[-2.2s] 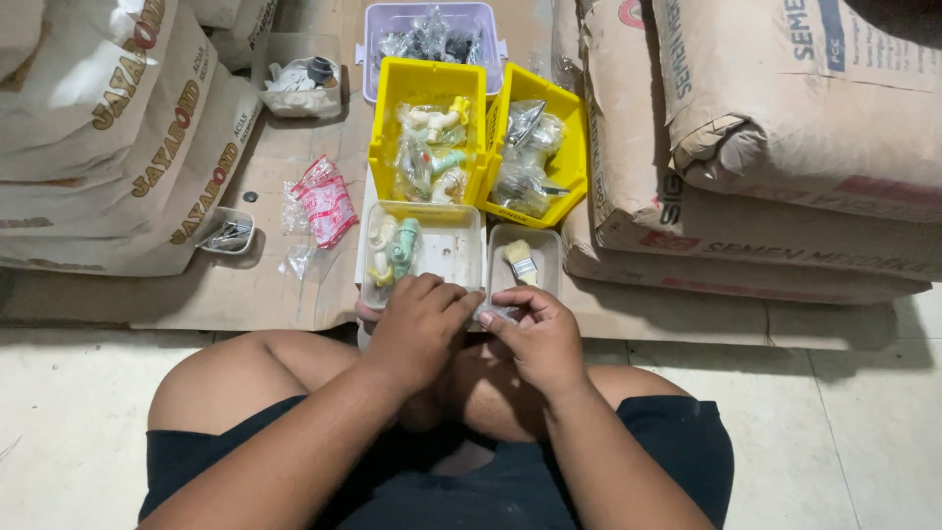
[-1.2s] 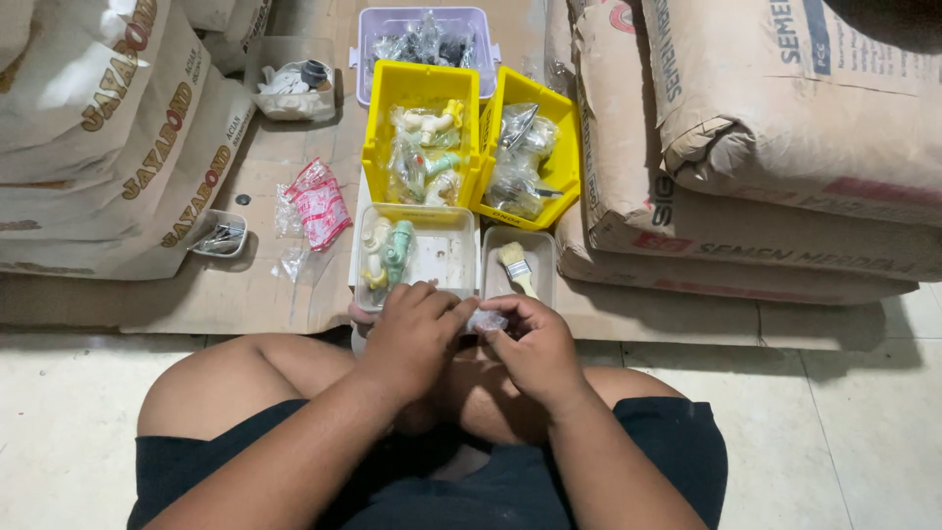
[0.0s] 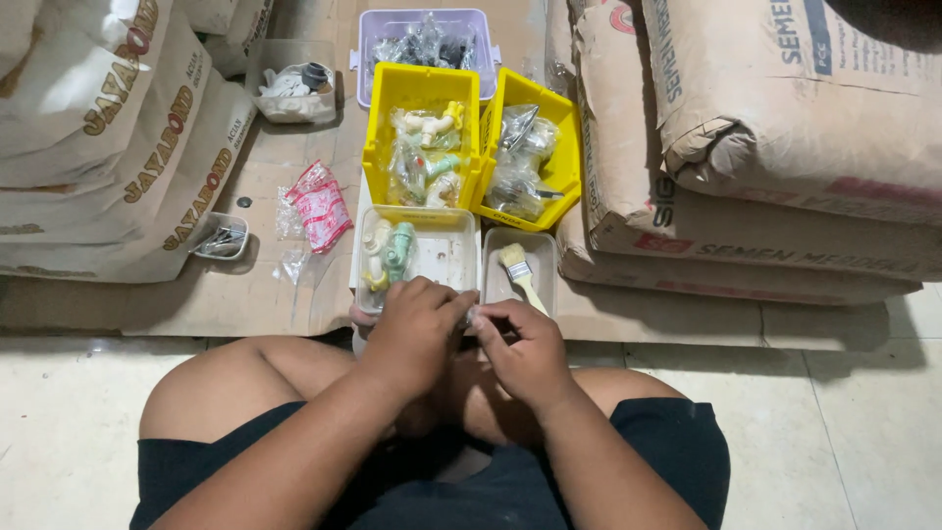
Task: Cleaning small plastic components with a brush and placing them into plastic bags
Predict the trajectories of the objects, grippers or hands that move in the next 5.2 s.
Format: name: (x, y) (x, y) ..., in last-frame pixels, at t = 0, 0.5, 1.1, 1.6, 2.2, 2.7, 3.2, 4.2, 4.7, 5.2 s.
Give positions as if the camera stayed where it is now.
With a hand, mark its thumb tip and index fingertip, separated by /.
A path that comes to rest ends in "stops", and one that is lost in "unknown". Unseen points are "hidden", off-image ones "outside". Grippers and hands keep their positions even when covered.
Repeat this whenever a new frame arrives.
white plastic tap in clear bag: (473, 317) (473, 321) (476, 320) (473, 323) (471, 316) (492, 320) (482, 312) (490, 309) (449, 271) (440, 284)
left hand: (461, 331)/(473, 298) (461, 335)/(477, 308) (456, 335)/(467, 297) (458, 340)/(465, 315) (459, 331)/(470, 304) (482, 325)/(492, 306) (477, 324)/(484, 301) (480, 314)/(488, 293) (468, 274)/(446, 250) (442, 275)/(436, 249)
right hand: (475, 320)/(476, 311) (473, 325)/(472, 322) (477, 330)/(477, 309) (485, 323)/(476, 314) (476, 316)/(477, 306) (503, 319)/(506, 301) (486, 310)/(490, 301) (483, 318)/(495, 298) (465, 336)/(497, 282) (446, 321)/(456, 282)

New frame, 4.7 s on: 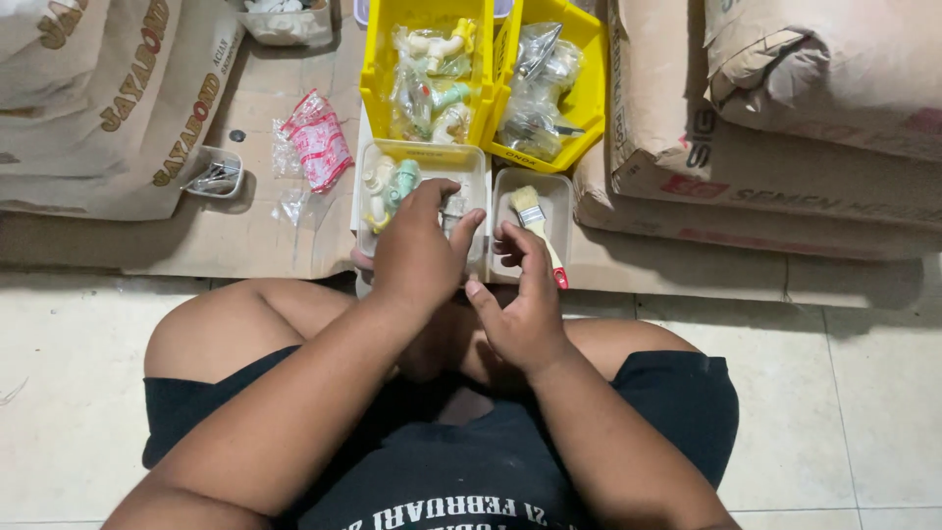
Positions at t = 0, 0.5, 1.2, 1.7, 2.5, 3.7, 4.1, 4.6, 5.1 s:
white plastic tap in clear bag: (455, 211) (452, 225) (425, 182) (422, 188) (422, 192) (412, 185) stops
small clear rectangular container: (533, 218) (533, 218) (533, 218) (533, 218) (533, 218) (533, 218) (548, 232) (533, 213) (520, 215)
small paintbrush with red tip: (536, 230) (536, 230) (536, 230) (536, 230) (536, 230) (536, 230) (541, 238) (539, 238) (537, 252)
left hand: (476, 215)/(452, 189) (447, 216)/(441, 187) (391, 205)/(389, 186) (387, 206)/(386, 174) (400, 208)/(394, 189) (379, 175)/(372, 159) (417, 209)/(412, 191) stops
right hand: (472, 281)/(507, 224) (452, 266)/(462, 223) (430, 203)/(441, 184) (427, 207)/(438, 179) (419, 223)/(436, 186) (475, 296)/(459, 293) (471, 309)/(482, 297) (510, 289)/(508, 261) (444, 285)/(477, 298)

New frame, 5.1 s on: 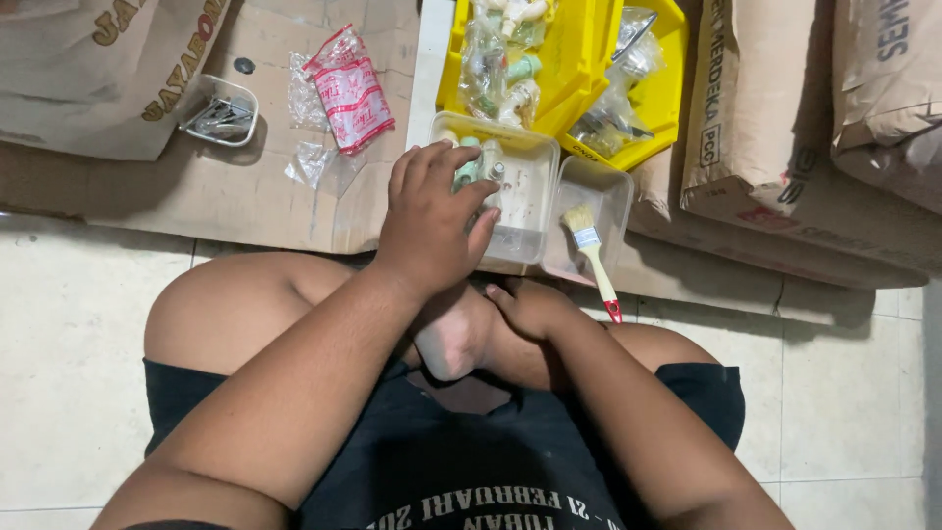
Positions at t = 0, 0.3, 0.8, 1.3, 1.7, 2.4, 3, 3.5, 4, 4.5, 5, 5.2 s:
bagged cream tap with yellow handle: (515, 10) (515, 10) (515, 10) (515, 10) (515, 10) (515, 10) (515, 10) (515, 10) (500, 15) outside (705, 142) (685, 181)
bagged clear tap with red cap: (481, 66) (481, 66) (481, 66) (481, 66) (481, 66) (487, 62) outside (484, 56) stops
left hand: (496, 208)/(492, 187) (487, 213)/(481, 193) (481, 201)/(475, 178) (522, 243)/(507, 155) (502, 260)/(529, 155) (457, 142)/(453, 109) (456, 137)/(454, 115) (456, 137)/(453, 117) (456, 137)/(452, 119) (505, 207)/(503, 185) (524, 315)/(522, 313) (511, 303)/(507, 296)
right hand: (480, 276)/(501, 288) (485, 293)/(498, 288) (481, 296)/(487, 305) (532, 260)/(535, 216) (511, 255)/(453, 211) (481, 73)/(501, 46) (563, 21)/(589, 14) (541, 38)/outside (517, 47)/(521, 19) (571, 1)/(589, 1) (696, 181)/(703, 165) (676, 217)/(681, 193)

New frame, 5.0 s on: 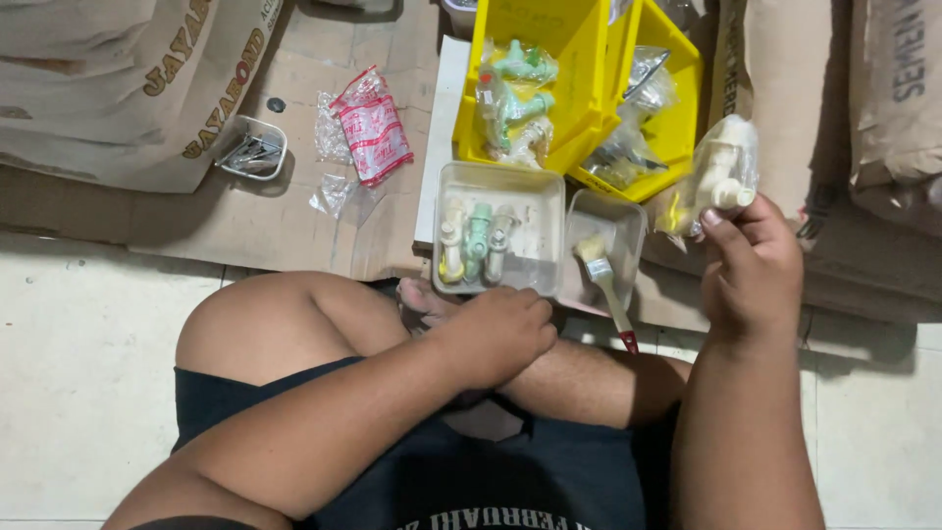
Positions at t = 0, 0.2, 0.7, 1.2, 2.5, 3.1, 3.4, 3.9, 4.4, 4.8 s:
bagged cream tap with yellow handle: (718, 177) (699, 215) (640, 220) (599, 164) (549, 193) (568, 168) (628, 204) (645, 285) (643, 308) (631, 301)
large yellow bin of plastic taps: (533, 78) (533, 78) (533, 78) (533, 69) (544, 45) (540, 57) stops
square translucent plastic tray: (499, 230) (499, 230) (499, 230) (499, 230) (495, 227) (497, 207) (504, 212) stops
left hand: (534, 344)/(533, 342) (522, 331)/(518, 324) (519, 224)/(505, 202) (488, 84)/(476, 75) (488, 55)/(486, 29) (453, 174)/(433, 161) (531, 335)/(517, 317) (521, 344)/(507, 332) (467, 399)/(458, 365) (538, 371)/(522, 355)
right hand: (709, 215)/(716, 199) (690, 251)/(694, 226) (630, 240)/(638, 212) (586, 203)/(606, 160) (552, 228)/(549, 189) (569, 203)/(569, 173) (618, 241)/(626, 206) (639, 316)/(649, 279) (642, 337)/(648, 299) (629, 332)/(632, 291)

